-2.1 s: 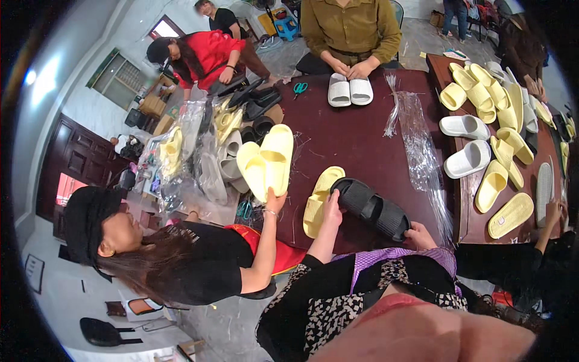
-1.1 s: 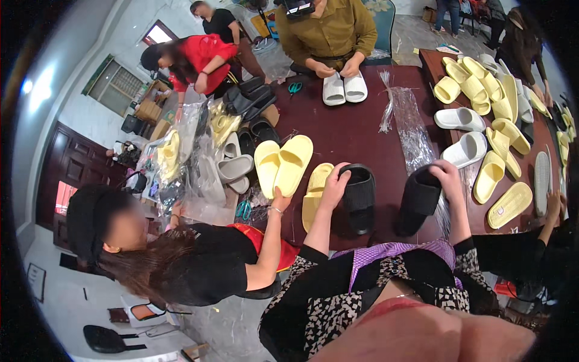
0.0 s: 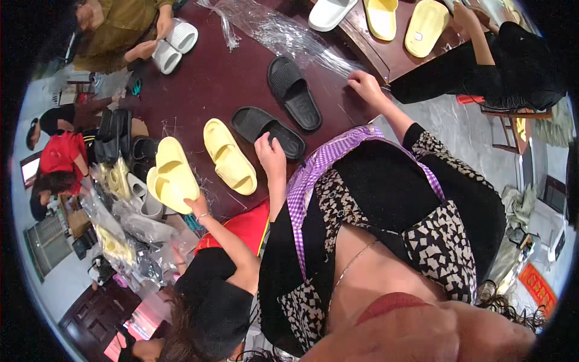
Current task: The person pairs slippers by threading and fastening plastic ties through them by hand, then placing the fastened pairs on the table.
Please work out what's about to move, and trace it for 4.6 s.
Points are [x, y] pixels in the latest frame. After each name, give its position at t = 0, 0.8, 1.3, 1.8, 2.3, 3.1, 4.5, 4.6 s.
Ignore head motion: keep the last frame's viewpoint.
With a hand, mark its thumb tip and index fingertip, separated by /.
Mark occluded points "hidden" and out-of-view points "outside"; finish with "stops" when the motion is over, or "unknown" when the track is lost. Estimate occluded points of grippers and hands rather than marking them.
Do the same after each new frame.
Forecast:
black slipper: [294, 93] [294, 93] [294, 93] [294, 93] [294, 93] [294, 93] [322, 73] [322, 73]
thin clear plastic tie: hidden [336, 87] [328, 87] [323, 76] [283, 126] [292, 126] [322, 65] [323, 64]
left hand: [273, 140]/[267, 134] [287, 139]/[282, 133] [322, 95]/[324, 82] [316, 85]/[314, 83] [269, 116]/[271, 116] [289, 132]/[288, 132] [309, 72]/[296, 62] [310, 72]/[296, 63]
right hand: [349, 81]/[350, 78] [333, 84]/[336, 89] [330, 86]/[333, 92] [330, 82]/[330, 79] [317, 69]/[316, 52] [297, 119]/[293, 116] [352, 69]/[348, 67] [352, 70]/[348, 68]

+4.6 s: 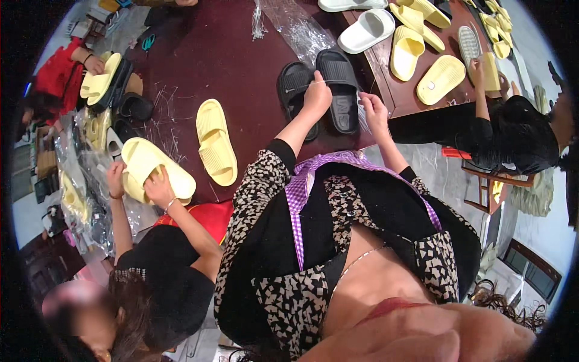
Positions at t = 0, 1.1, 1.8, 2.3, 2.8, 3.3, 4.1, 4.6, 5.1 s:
black slipper: [295, 95] [265, 126] [265, 119] stops
black slipper: [338, 91] [288, 107] [292, 103] stops
thin clear plastic tie: [339, 83] [276, 102] [294, 122] [294, 136] [305, 157] [303, 138] [294, 136] [290, 124] [289, 123]
left hand: [325, 86]/[314, 73] [253, 101]/[248, 96] [288, 121]/[288, 118] [290, 138]/[289, 137] [294, 160]/[293, 159] [294, 153]/[293, 154] [290, 154]/[287, 158] [286, 140]/[282, 146] [281, 139]/[277, 144]
right hand: [364, 97]/[361, 95] [303, 101]/[301, 97] [296, 123]/[296, 121] [299, 135]/[300, 132] [319, 152]/[317, 149] [312, 129]/[315, 127] [303, 118]/[304, 119] [299, 118]/[301, 119] [301, 118]/[300, 116]

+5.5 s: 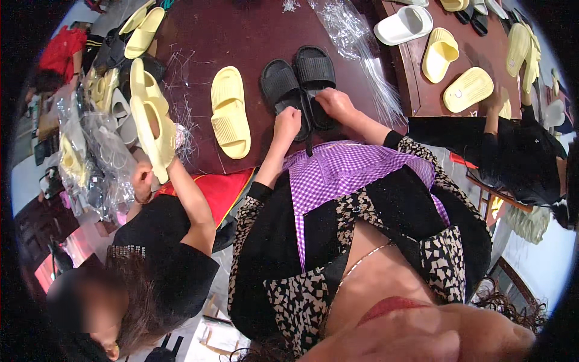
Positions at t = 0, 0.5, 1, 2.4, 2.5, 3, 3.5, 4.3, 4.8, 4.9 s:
black slipper: [283, 94] [282, 92] [286, 93] [284, 122] [284, 122] [284, 122] [284, 122] [284, 122] [265, 117] [268, 117]
black slipper: [316, 82] [315, 81] [321, 87] [300, 117] [300, 117] [300, 117] [300, 117] [300, 117] [289, 96] [290, 95]
thin clear plastic tie: [307, 101] [306, 93] [304, 86] [269, 83] [267, 81] [262, 98] [264, 100] [281, 106] [255, 82] [255, 82]
left hand: [297, 110]/[294, 114] [298, 107]/[293, 111] [301, 102]/[297, 102] [267, 89]/[269, 85] [261, 93]/[265, 89] [254, 103]/[261, 101] [257, 104]/[262, 103] [278, 111]/[281, 113] [239, 116]/[223, 109] [233, 124]/[217, 118]
right hand: [317, 101]/[318, 98] [319, 89]/[317, 86] [324, 47]/[329, 46] [271, 76]/[268, 75] [271, 75]/[267, 76] [266, 101]/[268, 95] [267, 105]/[271, 99] [281, 105]/[283, 104] [299, 102]/[294, 96] [301, 112]/[293, 105]

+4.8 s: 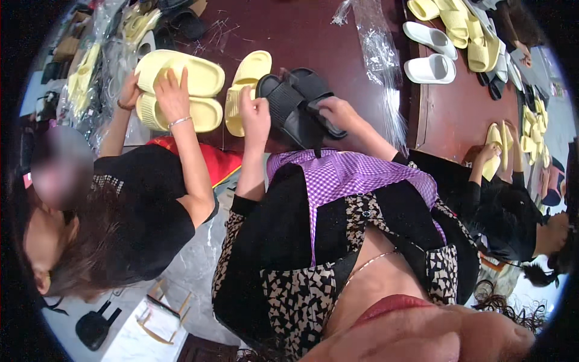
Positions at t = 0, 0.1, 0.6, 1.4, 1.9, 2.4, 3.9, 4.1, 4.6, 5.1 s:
black slipper: [288, 110] [289, 112] [295, 107] [474, 110] stops
black slipper: [318, 100] [317, 100] [328, 91] [492, 127] stops
yellow slipper: [252, 74] [252, 74] [253, 75] [271, 78] [305, 78] [312, 110] [318, 107] [316, 105] [317, 96] [317, 96]
yellow slipper: [236, 109] [243, 104] [243, 108] [283, 105] [331, 105] [349, 133] [362, 102] stops
left hand: [262, 101]/[249, 89] [253, 106]/[239, 95] [231, 127]/[228, 121] [280, 126]/[285, 122] [295, 109]/[301, 118] [286, 98]/[293, 97] [302, 74]/[294, 63] [301, 89]/[294, 78] [344, 120]/[350, 111] [337, 120]/[338, 113]
right hand: [320, 110]/[318, 103] [318, 121]/[312, 111] [312, 107]/[310, 100] [440, 91]/[440, 83] [345, 114]/[339, 111] [368, 137]/[363, 132] [391, 61]/[393, 56] [391, 82]/[393, 82] [385, 107]/[385, 111] [384, 107]/[384, 109]

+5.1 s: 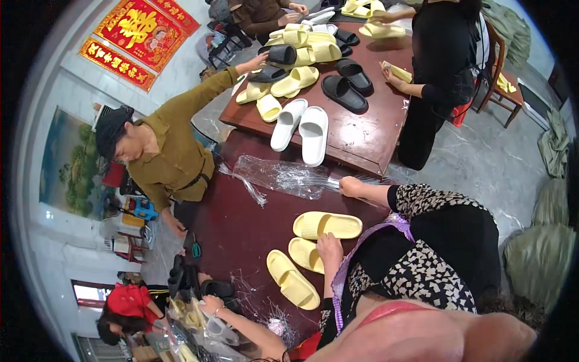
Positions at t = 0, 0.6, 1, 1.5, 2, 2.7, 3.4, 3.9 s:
thin clear plastic tie: [335, 184] [350, 207] [352, 209] [352, 208] [346, 209] [344, 206] [343, 233] [340, 232]
left hand: [338, 238]/[332, 237] [345, 205]/[349, 206] [348, 209]/[351, 210] [347, 209]/[350, 211] [347, 210]/[348, 213] [344, 214]/[345, 216] [343, 235]/[344, 236] [341, 233]/[343, 234]
right hand: [341, 190]/[343, 189] [333, 198]/[335, 199] [332, 199]/[334, 200] [334, 200]/[337, 201] [340, 205]/[341, 205] [341, 192]/[343, 195] [342, 185]/[344, 181] [326, 191]/[319, 180]

